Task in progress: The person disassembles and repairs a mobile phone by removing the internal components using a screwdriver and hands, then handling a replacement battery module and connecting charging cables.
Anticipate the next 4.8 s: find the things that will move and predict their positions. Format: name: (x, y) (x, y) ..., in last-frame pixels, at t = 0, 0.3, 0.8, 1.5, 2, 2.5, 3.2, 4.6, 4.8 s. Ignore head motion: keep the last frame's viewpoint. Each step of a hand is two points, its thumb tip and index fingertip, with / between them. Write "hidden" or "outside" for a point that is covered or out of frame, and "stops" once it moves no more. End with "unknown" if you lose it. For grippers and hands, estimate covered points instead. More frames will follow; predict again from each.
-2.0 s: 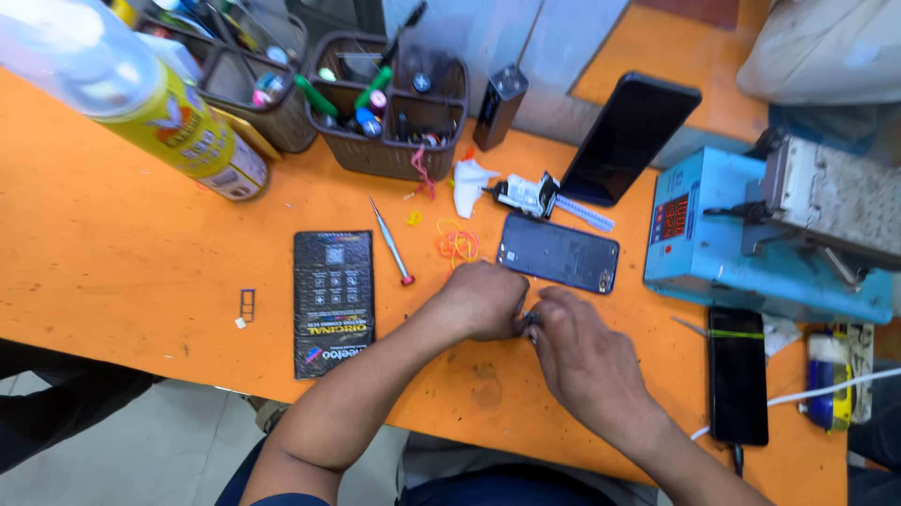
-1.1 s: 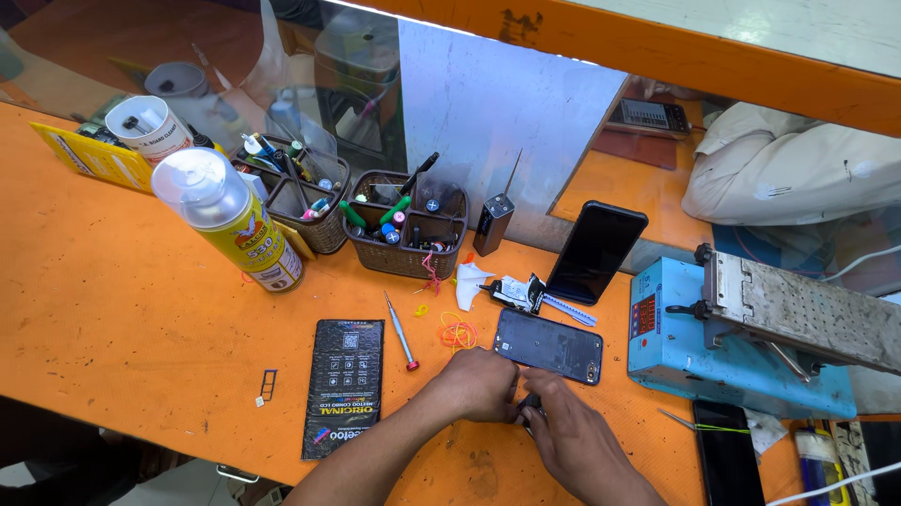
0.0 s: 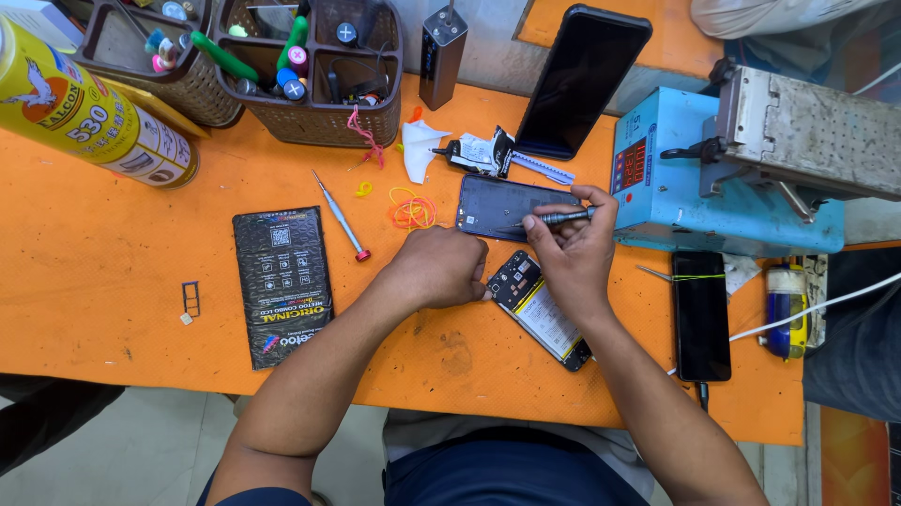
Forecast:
dark grey precision screwdriver: (558, 218) (559, 219) (551, 275) (549, 274) (550, 276) (549, 276) hidden (584, 265) (592, 266)
opened phone with exposed battery: (542, 311) (542, 311) (535, 302) (534, 299) (534, 301) (534, 300) (532, 294) (546, 307) (546, 307)
left hand: (483, 300)/(466, 284) (483, 296)/(469, 281) (480, 291)/(466, 276) (482, 290)/(466, 273) (485, 288)/(465, 268) (480, 284)/(465, 273) (480, 278)/(468, 269) (491, 249)/(482, 243) (510, 243)/(500, 192)
right hand: (532, 221)/(572, 191) (534, 219)/(574, 191) (531, 281)/(572, 246) (532, 281)/(568, 245) (530, 281)/(567, 248) (528, 282)/(566, 248) (500, 298)/(519, 267) (559, 270)/(595, 238) (571, 268)/(606, 241)

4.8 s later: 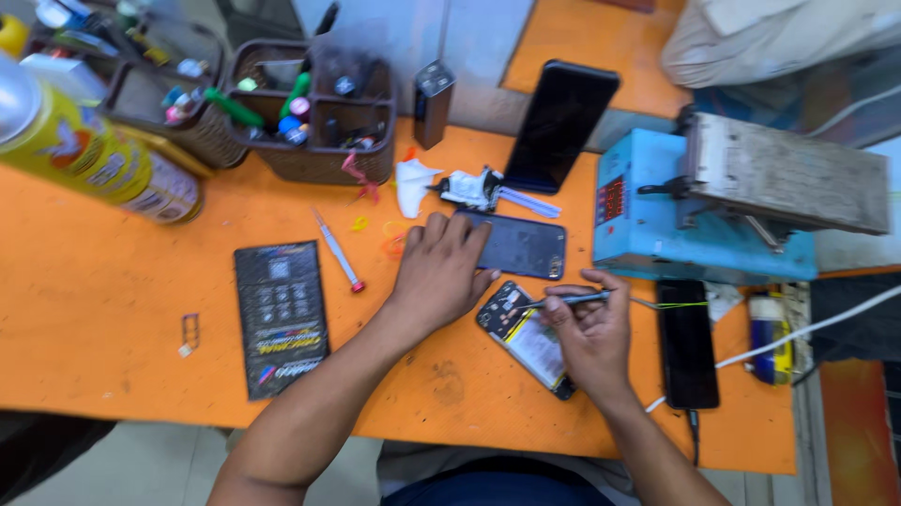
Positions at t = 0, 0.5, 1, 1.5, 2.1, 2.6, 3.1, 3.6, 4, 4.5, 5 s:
dark grey precision screwdriver: (572, 299) (583, 296) (574, 268) (558, 244) (571, 282) (605, 299) (613, 306) (606, 306) (601, 301) (559, 329) (549, 332)
left hand: (493, 280)/(482, 233) (503, 293)/(492, 224) (505, 296)/(489, 233) (500, 293)/(488, 238) (512, 288)/(503, 277) (514, 274)/(491, 299) (530, 276)/(535, 291) (525, 276)/(529, 294) (525, 273)/(536, 290) (499, 304)/(494, 295) (497, 318)/(488, 303)
right hand: (552, 302)/(583, 275) (559, 296)/(589, 271) (552, 267)/(587, 244) (539, 242)/(573, 221) (550, 285)/(591, 259) (587, 299)/(632, 279) (590, 307)/(648, 287) (579, 307)/(636, 289) (575, 307)/(632, 285) (538, 333)/(569, 303) (531, 339)/(558, 308)

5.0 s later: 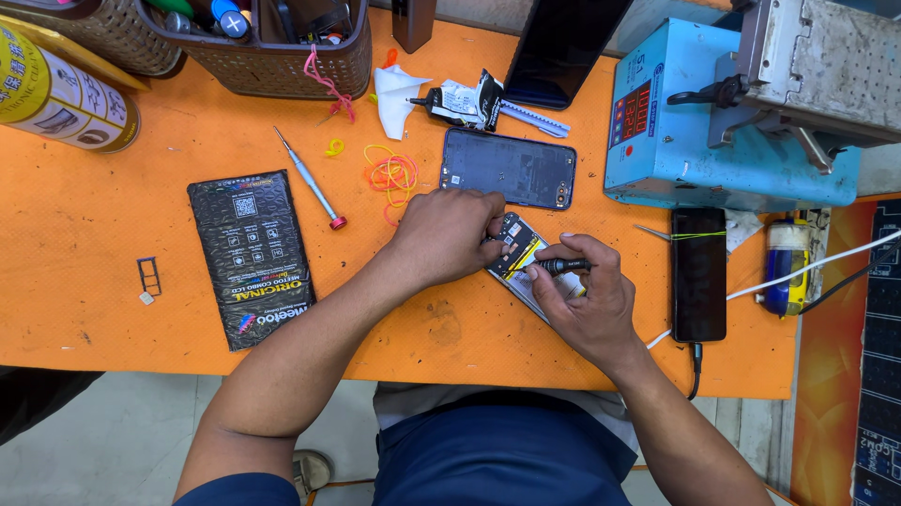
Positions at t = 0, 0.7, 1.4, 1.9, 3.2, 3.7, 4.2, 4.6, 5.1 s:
dark grey precision screwdriver: (555, 266) (528, 274) (530, 271) (532, 269) (589, 235) (584, 241) (583, 241) (575, 251) (547, 246)
right hand: (533, 273)/(567, 240) (515, 295)/(533, 262) (523, 299)/(527, 270) (519, 282)/(534, 243) (564, 242)/(616, 202) (562, 250)/(611, 210) (563, 248)/(608, 211) (548, 256)/(594, 224) (532, 262)/(561, 230)

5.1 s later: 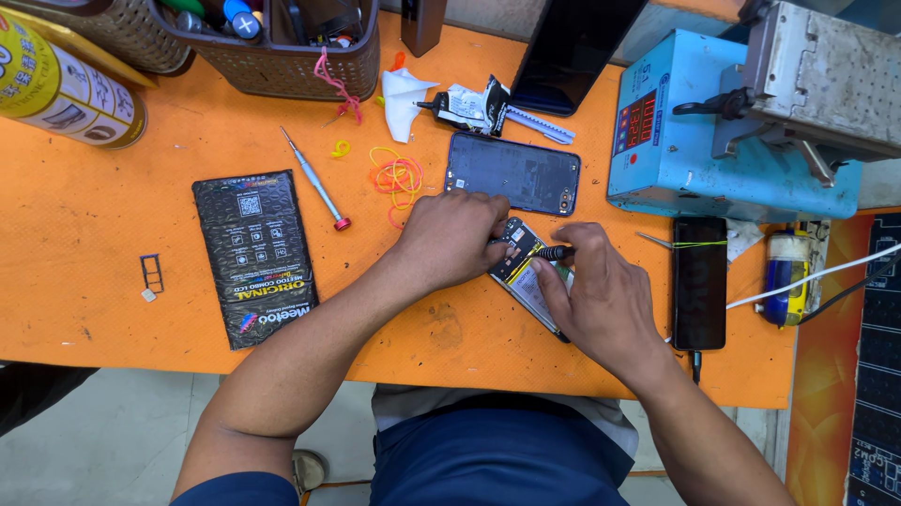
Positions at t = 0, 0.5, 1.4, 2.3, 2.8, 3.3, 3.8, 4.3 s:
dark grey precision screwdriver: (553, 253) (552, 256) (558, 254) (574, 181) (589, 231) (575, 233) stops
left hand: (503, 254)/(491, 231) (501, 252)/(491, 231) (506, 255)/(501, 184) (504, 255)/(491, 195) (487, 216)/(485, 200) (487, 240)/(483, 227) (492, 269)/(479, 238) (494, 271)/(480, 236)
right hand: (538, 268)/(568, 237) (542, 274)/(569, 240) (534, 264)/(566, 237) (553, 181)/(599, 152) (569, 224)/(610, 201) (549, 229)/(589, 203) (544, 232)/(582, 203) (550, 227)/(588, 204)

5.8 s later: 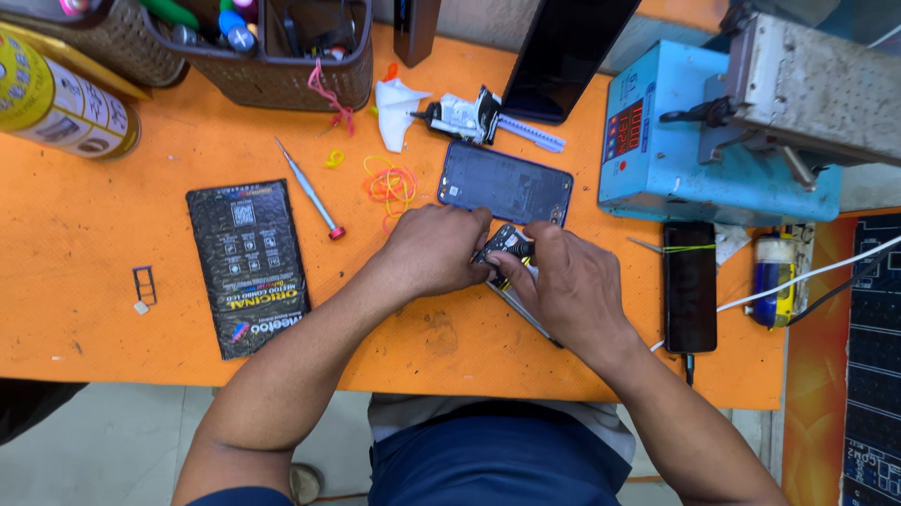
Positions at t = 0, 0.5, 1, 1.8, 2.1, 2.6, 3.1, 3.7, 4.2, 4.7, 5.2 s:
dark grey precision screwdriver: (507, 256) (510, 268) (490, 258) (565, 182) (559, 177) (586, 220) (581, 228) (570, 219) (573, 222) (528, 233) (531, 226)
right hand: (497, 262)/(527, 231) (492, 265)/(523, 239) (506, 275)/(510, 251) (542, 178)/(590, 151) (536, 172)/(582, 146) (561, 215)/(606, 191) (556, 223)/(598, 200) (547, 211)/(585, 194) (546, 213)/(586, 196) (515, 243)/(530, 216) (511, 237)/(546, 210)

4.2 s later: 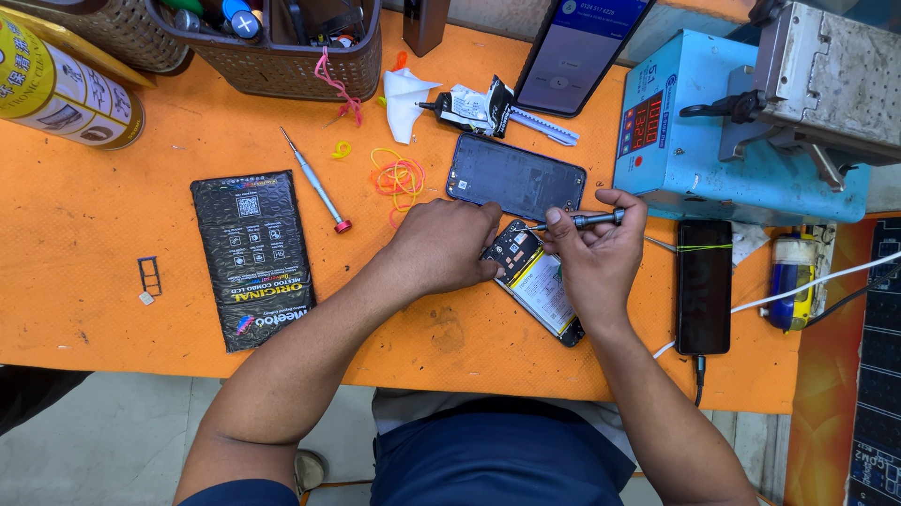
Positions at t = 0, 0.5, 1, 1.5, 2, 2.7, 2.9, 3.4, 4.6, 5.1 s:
dark grey precision screwdriver: (583, 221) (537, 232) (540, 225) (541, 222) (528, 230) (545, 157) (529, 146) hidden (621, 251) (621, 251)
opened phone with exposed battery: (539, 282) (538, 283) (535, 285) (536, 286) (535, 293) (546, 290) (544, 290) (544, 284) (534, 283) (524, 302)
left hand: (494, 274)/(480, 238) (494, 274)/(482, 237) (496, 276)/(482, 237) (494, 277)/(480, 237) (492, 276)/(480, 240) (492, 276)/(478, 245) (492, 278)/(479, 245) (494, 273)/(478, 241) (499, 245)/(486, 229) (507, 259)/(500, 250)
right hand: (555, 212)/(596, 195) (523, 242)/(539, 215) (519, 236)/(556, 209) (518, 233)/(557, 203) (506, 235)/(535, 209) (546, 164)/(538, 152) (532, 152)/(524, 142) (587, 235)/(579, 185) (526, 323)/(552, 275) (509, 364)/(541, 299)

